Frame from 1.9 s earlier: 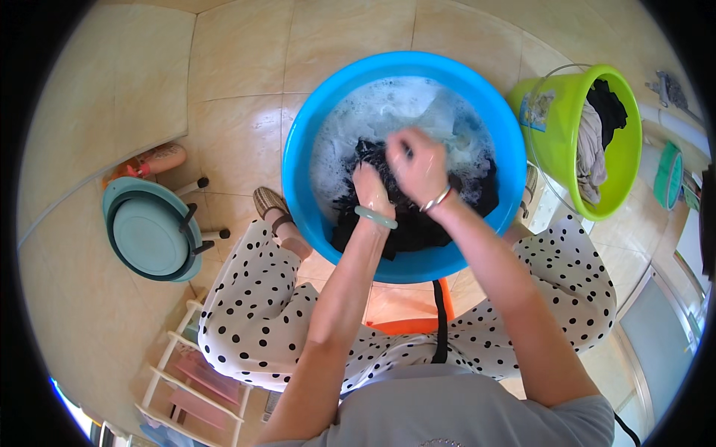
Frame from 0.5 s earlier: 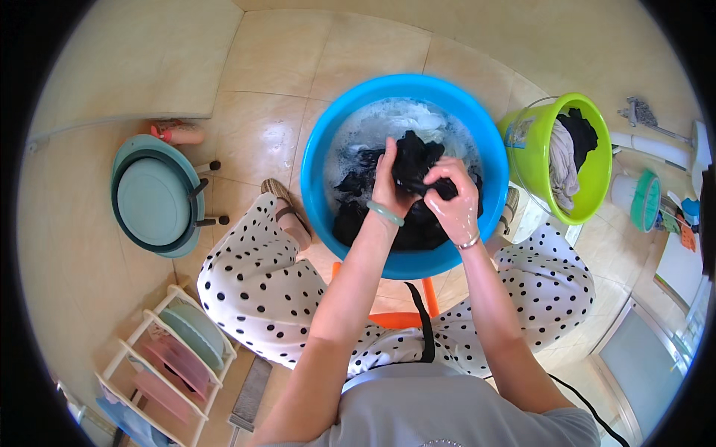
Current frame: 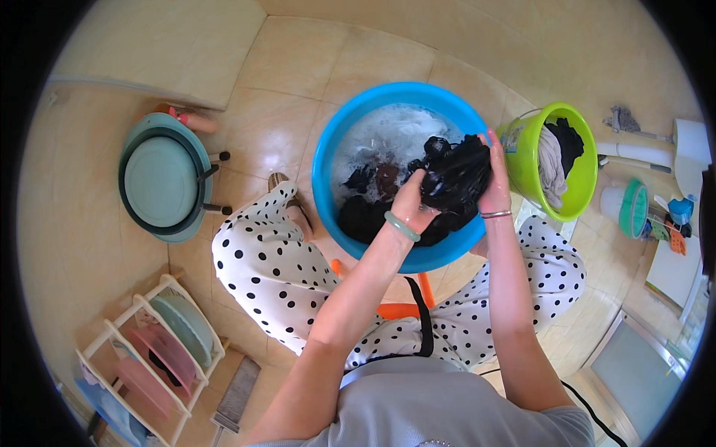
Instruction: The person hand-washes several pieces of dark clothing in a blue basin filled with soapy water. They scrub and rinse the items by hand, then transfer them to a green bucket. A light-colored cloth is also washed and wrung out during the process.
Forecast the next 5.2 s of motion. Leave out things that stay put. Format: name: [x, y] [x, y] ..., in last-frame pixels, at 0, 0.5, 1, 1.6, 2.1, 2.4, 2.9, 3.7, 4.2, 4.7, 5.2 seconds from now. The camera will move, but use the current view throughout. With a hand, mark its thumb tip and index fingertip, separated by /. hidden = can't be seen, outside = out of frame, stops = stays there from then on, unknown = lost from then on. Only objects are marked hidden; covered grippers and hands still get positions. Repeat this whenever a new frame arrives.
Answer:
black garment: [455, 175] [451, 180] [471, 172] [467, 200] [435, 220] [467, 180] [453, 141] [577, 153] [565, 142] stops
left hand: [421, 167]/[441, 165] [407, 160]/[447, 163] [482, 186]/[475, 184] [455, 265]/[465, 256] [435, 257]/[440, 253] [445, 218]/[468, 209] [407, 97]/[430, 120] [572, 122]/[557, 121] [360, 142]/[348, 129] [355, 203]/[351, 198] [391, 187]/[390, 156]
right hand: [494, 146]/[488, 130] [471, 151]/[475, 142] [479, 155]/[457, 146] [435, 155]/[430, 176] [403, 180]/[409, 201] [467, 139]/[447, 150] [488, 144]/[466, 140] [566, 177]/[575, 170] [501, 142]/[500, 136] [428, 232]/[427, 227] [415, 250]/[409, 248]

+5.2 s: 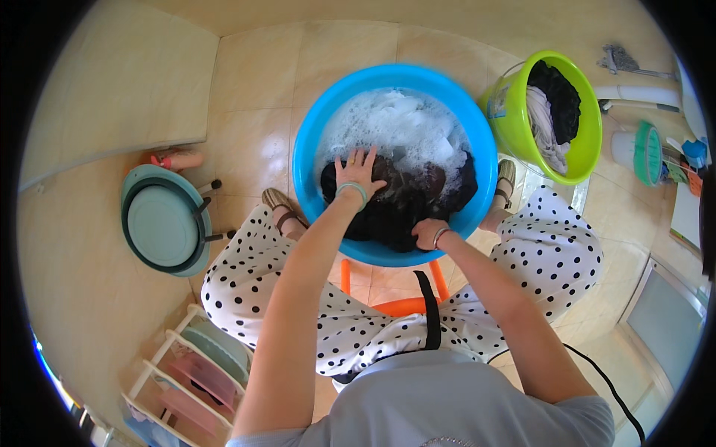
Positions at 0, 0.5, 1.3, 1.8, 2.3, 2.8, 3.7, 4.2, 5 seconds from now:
brown garment: [388, 175] [391, 185] [404, 192] [439, 174] [400, 170] [389, 185] [392, 182] [376, 167] [400, 182]
left hand: [380, 179]/[372, 147] [373, 203]/[365, 194] [395, 180]/[382, 172] [398, 155]/[404, 165] [339, 146]/[348, 151] [366, 144]/[383, 144] [399, 164]/[410, 172] [396, 166]/[395, 176] [403, 170]/[419, 173]
right hand: [419, 238]/[413, 236] [409, 171]/[408, 167] [434, 159]/[427, 154] [488, 143]/[469, 119] [459, 169]/[462, 134] [440, 148]/[438, 158] [402, 153]/[407, 162] [388, 162]/[396, 174] [411, 145]/[413, 157]

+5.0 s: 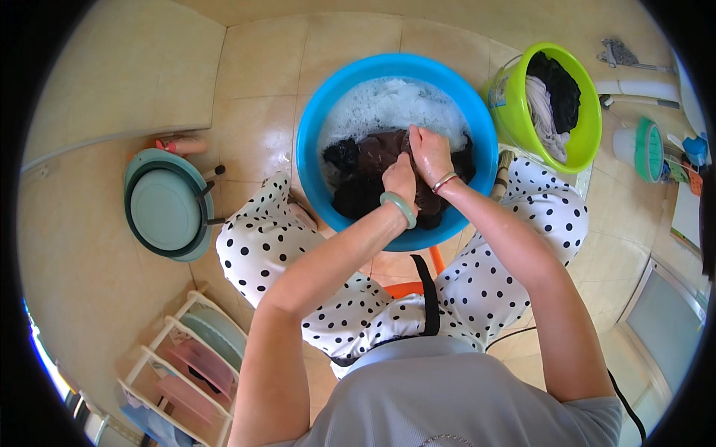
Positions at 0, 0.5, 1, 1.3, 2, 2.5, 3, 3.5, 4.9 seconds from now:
brown garment: [396, 160] [404, 169] [411, 166] [396, 158] [394, 158] [399, 157] [399, 156] [418, 168] [397, 148]
left hand: [400, 154]/[416, 158] [383, 152]/[406, 153] [379, 159]/[382, 162] [359, 121]/[386, 120] [404, 167]/[417, 169] [403, 161]/[418, 165] [404, 160]/[418, 164] [379, 147]/[402, 143] [402, 161]/[413, 166]
right hand: [407, 129]/[410, 141] [419, 129]/[426, 133] [440, 134]/[441, 139] [400, 162]/[395, 142] [406, 140]/[411, 153] [411, 135]/[415, 148] [411, 137]/[416, 147] [439, 116]/[436, 115] [402, 141]/[408, 153]

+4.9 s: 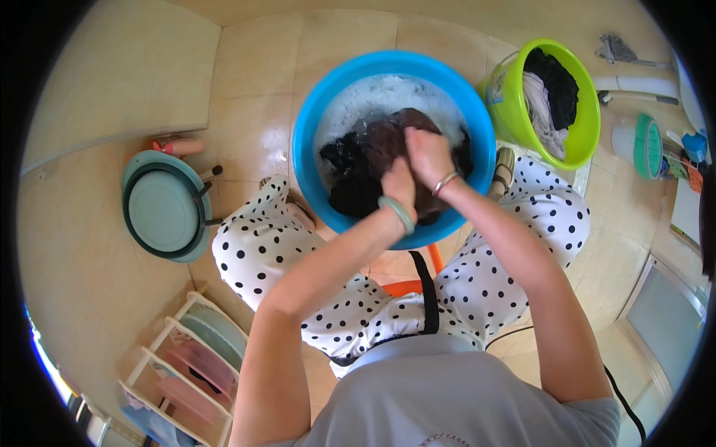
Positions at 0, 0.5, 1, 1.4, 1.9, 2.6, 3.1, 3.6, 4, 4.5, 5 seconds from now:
brown garment: [399, 145] [415, 158] [409, 157] [399, 153] [399, 151] [409, 160] [417, 165] [413, 152] [405, 159] [421, 144] [417, 153]
left hand: [405, 158]/[416, 163] [409, 152]/[418, 155] [383, 134]/[399, 133] [386, 132]/[399, 139] [380, 142]/[402, 146] [407, 158]/[419, 161] [398, 144]/[415, 143] [372, 140]/[381, 126] [399, 149]/[414, 153] [431, 165]/[420, 180] [381, 119]/[390, 122]
right hand: [405, 138]/[410, 150] [418, 124]/[425, 132] [428, 149]/[430, 150] [378, 181]/[384, 172] [380, 160]/[387, 170] [414, 131]/[415, 144] [434, 112]/[437, 126] [437, 123]/[430, 105] [407, 136]/[412, 151] [444, 106]/[419, 109] [438, 121]/[426, 110]

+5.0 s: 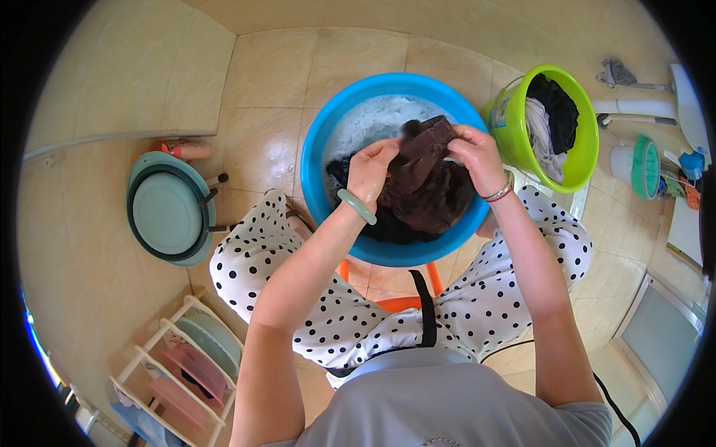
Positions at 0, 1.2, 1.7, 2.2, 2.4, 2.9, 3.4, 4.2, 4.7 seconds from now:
brown garment: [425, 174] [421, 171] [421, 207] [432, 193] [421, 176] [399, 147] [431, 162] [430, 182] [426, 187]
left hand: [393, 139]/[401, 142] [395, 146]/[403, 162] [408, 153]/[410, 163] [415, 145]/[422, 152] [395, 116]/[404, 128] [333, 113]/[339, 111] [398, 147]/[390, 120] [400, 144]/[412, 150] [408, 158]/[415, 165]
right hand: [448, 145]/[437, 133] [394, 166]/[394, 169] [408, 151]/[412, 152] [420, 138]/[419, 144] [446, 104]/[428, 114] [427, 150]/[427, 128] [452, 141]/[433, 111] [409, 137]/[410, 148] [413, 137]/[418, 147]

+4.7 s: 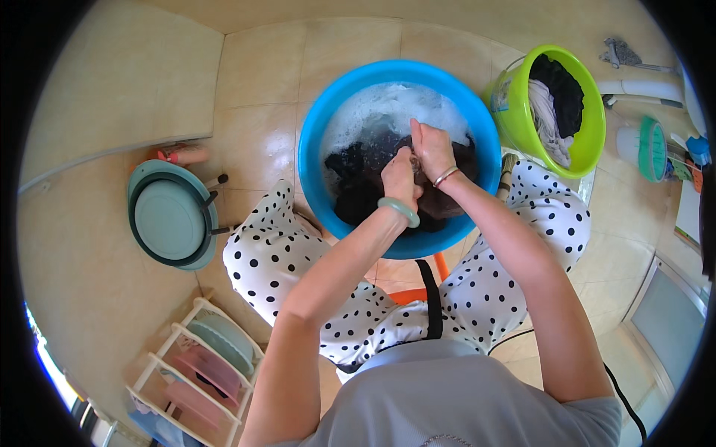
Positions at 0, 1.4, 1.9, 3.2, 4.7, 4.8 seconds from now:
brown garment: [423, 177] [376, 140] [382, 133] [412, 138] [390, 149] [387, 147]
left hand: [402, 149]/[410, 155] [363, 165]/[354, 150] [372, 146]/[380, 145] [373, 154]/[383, 155] [392, 156]/[398, 157] [379, 154]/[399, 150]
right hand: [405, 126]/[411, 136] [415, 115]/[414, 117] [434, 136]/[439, 136] [459, 104]/[455, 111] [377, 173]/[383, 177] [381, 164]/[386, 169]

